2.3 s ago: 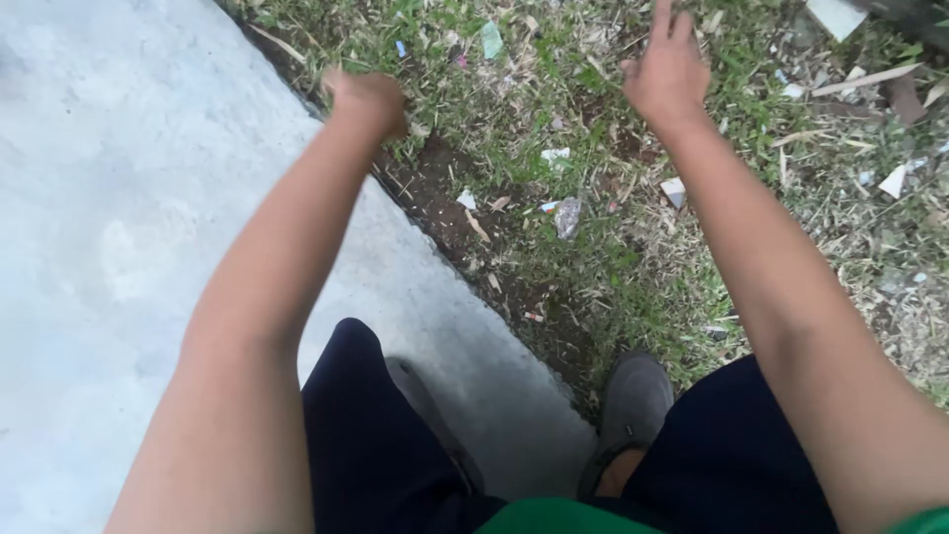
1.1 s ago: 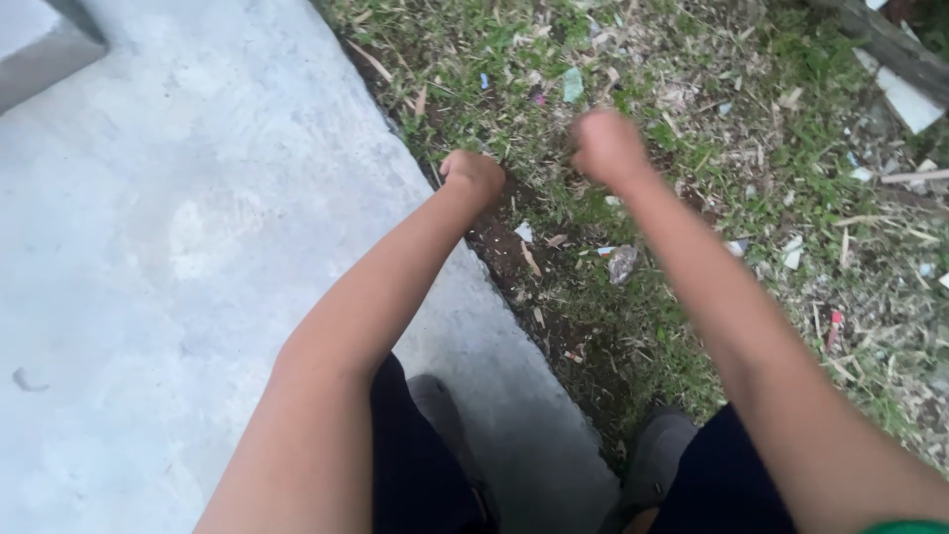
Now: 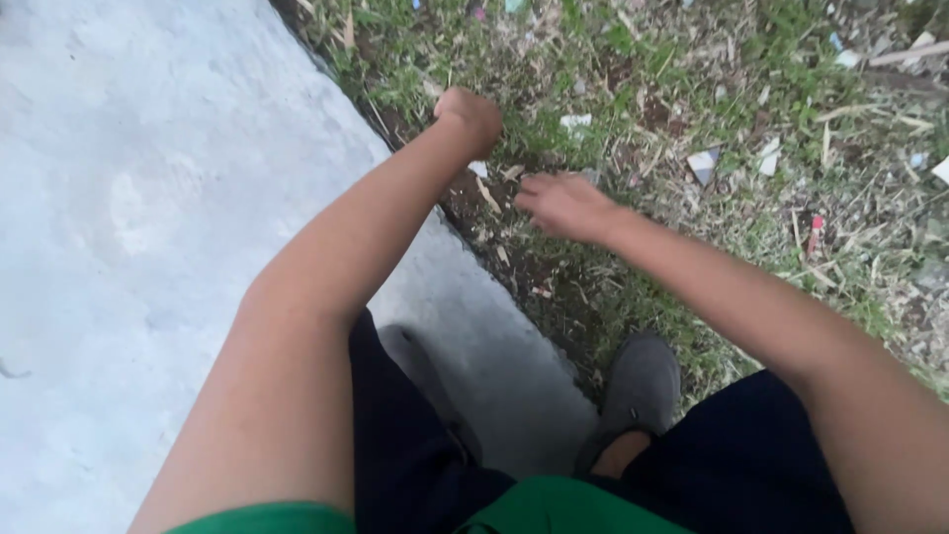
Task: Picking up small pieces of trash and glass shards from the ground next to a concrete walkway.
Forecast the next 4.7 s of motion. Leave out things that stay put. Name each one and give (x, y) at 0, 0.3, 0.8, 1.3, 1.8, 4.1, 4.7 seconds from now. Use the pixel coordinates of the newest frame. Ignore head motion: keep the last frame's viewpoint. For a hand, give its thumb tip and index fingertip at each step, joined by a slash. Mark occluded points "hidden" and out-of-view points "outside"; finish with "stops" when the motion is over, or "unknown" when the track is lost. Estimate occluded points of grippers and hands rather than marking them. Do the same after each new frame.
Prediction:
left hand: (475, 151)/(476, 134) (485, 151)/(484, 132) (457, 151)/(455, 140) (344, 230)/(345, 232) (458, 189)/(456, 192) (503, 265)/(493, 272) (479, 257)/(476, 264)
right hand: (538, 222)/(520, 201) (530, 248)/(521, 221) (520, 214)/(510, 206) (408, 41)/(400, 40) (621, 89)/(627, 83) unknown

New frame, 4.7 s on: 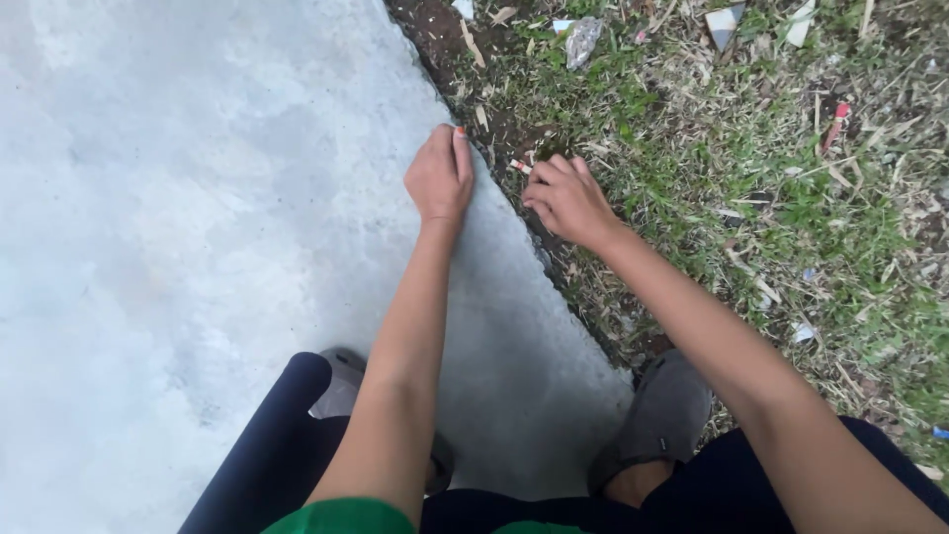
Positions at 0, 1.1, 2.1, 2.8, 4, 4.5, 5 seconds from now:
left hand: (456, 130)/(453, 141) (459, 137)/(455, 149) (459, 139)/(453, 151) (458, 140)/(453, 151) (458, 140)/(453, 149) (498, 124)/(486, 124) (605, 119)/(597, 110)
right hand: (534, 204)/(527, 200) (548, 181)/(533, 174) (541, 219)/(524, 204) (527, 227)/(516, 206) (579, 35)/(577, 27) (508, 58)/(511, 24) (725, 94)/(735, 75)

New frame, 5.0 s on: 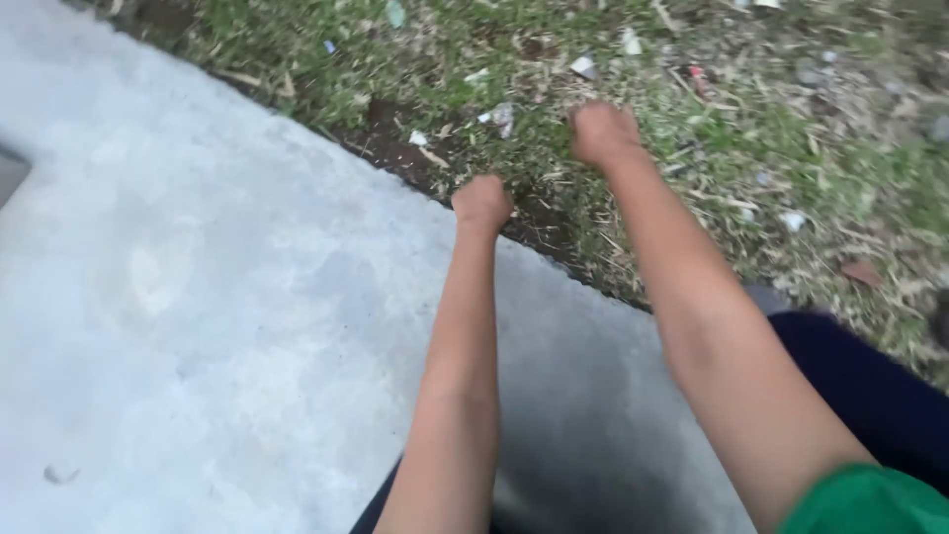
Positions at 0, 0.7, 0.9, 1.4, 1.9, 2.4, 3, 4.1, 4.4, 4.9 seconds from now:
left hand: (502, 197)/(496, 193) (507, 217)/(499, 224) (511, 218)/(500, 227) stops
right hand: (578, 141)/(579, 126) (566, 234)/(584, 221) (548, 254)/(577, 239) (561, 216)/(570, 220) (545, 233)/(570, 215) (564, 226)/(561, 225) (574, 175)/(572, 181) (543, 203)/(548, 207) (552, 210)/(558, 178) (564, 249)/(576, 240)

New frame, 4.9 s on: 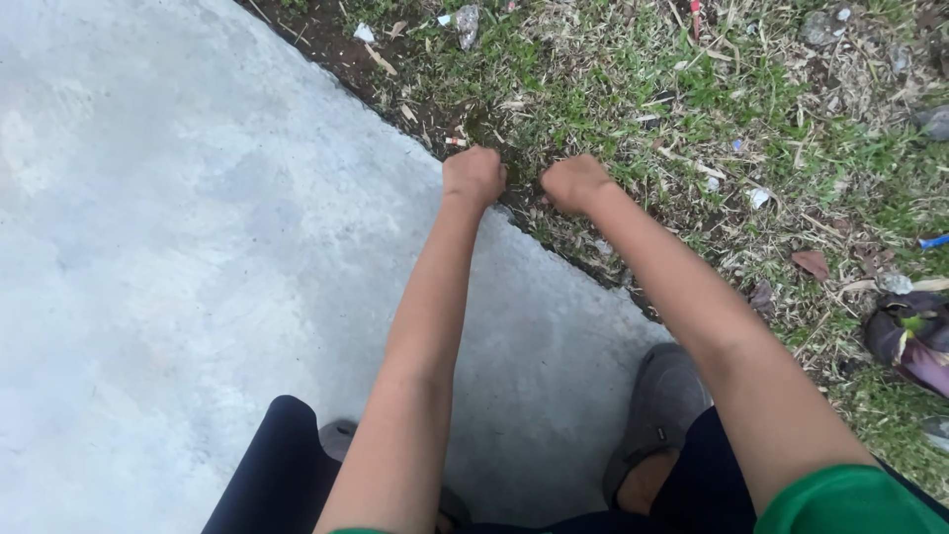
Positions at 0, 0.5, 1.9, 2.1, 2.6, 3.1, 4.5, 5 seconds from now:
right hand: (549, 205)/(563, 196) (569, 163)/(576, 168) (591, 108)/(598, 105) (613, 66)/(628, 47) (531, 152)/(522, 127) (532, 156)/(533, 134) (544, 167)/(534, 155) (560, 139)/(561, 143)

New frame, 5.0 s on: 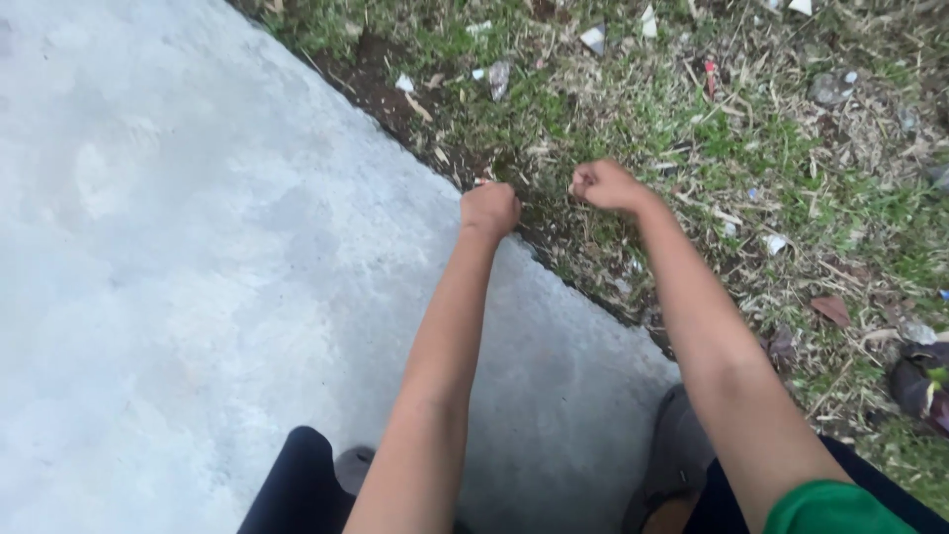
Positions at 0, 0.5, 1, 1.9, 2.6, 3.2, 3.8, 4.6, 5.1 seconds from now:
crumpled gray wrapper: (498, 79) (498, 79) (498, 79) (498, 79) (498, 79) (498, 79) (498, 79) (498, 79) (476, 114)
left hand: (514, 202)/(503, 204) (560, 201)/(569, 184) (557, 180)/(569, 180) (492, 104)/(492, 94) (464, 164)/(463, 161) (445, 197)/(444, 197) (441, 197)/(426, 197) (428, 215)/(428, 208) (429, 216)/(424, 208)
right hand: (577, 190)/(577, 194) (568, 190)/(575, 195) (572, 176)/(572, 185) (682, 2)/outside (543, 141)/(552, 130) (558, 95)/(564, 89) (572, 108)/(568, 93) (540, 122)/(533, 77) (519, 146)/(531, 92)

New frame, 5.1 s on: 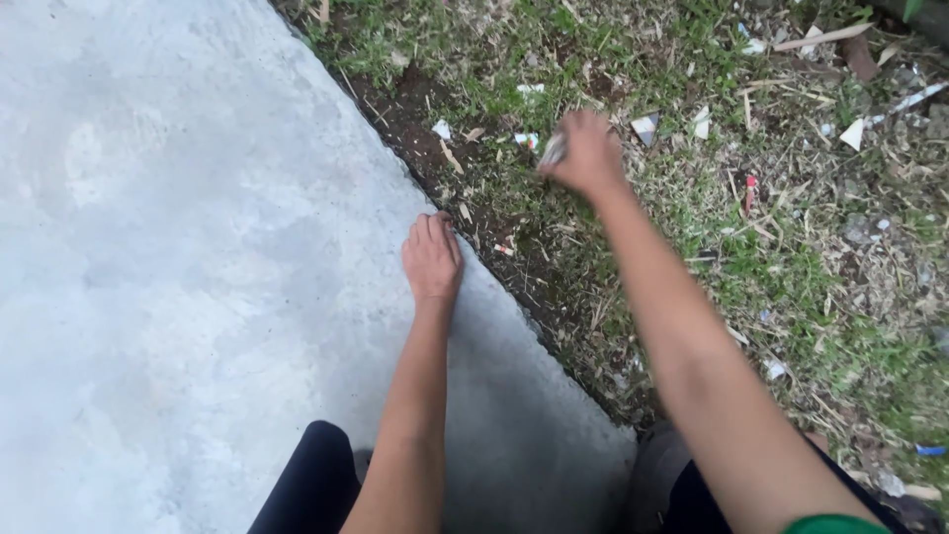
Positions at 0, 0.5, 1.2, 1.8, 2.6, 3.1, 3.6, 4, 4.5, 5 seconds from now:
small dry leaf piece: (473, 133) (473, 133) (473, 133) (473, 133) (473, 133) (473, 133) (499, 150) (540, 153) hidden hidden
right hand: (541, 176)/(561, 129) (515, 158)/(528, 130) (627, 91)/(652, 59) (534, 153)/(518, 149) (571, 87)/(590, 47) (502, 151)/(495, 137) (510, 146)/(501, 147) (544, 127)/(544, 123) (496, 187)/(492, 169) (498, 193)/(489, 189)

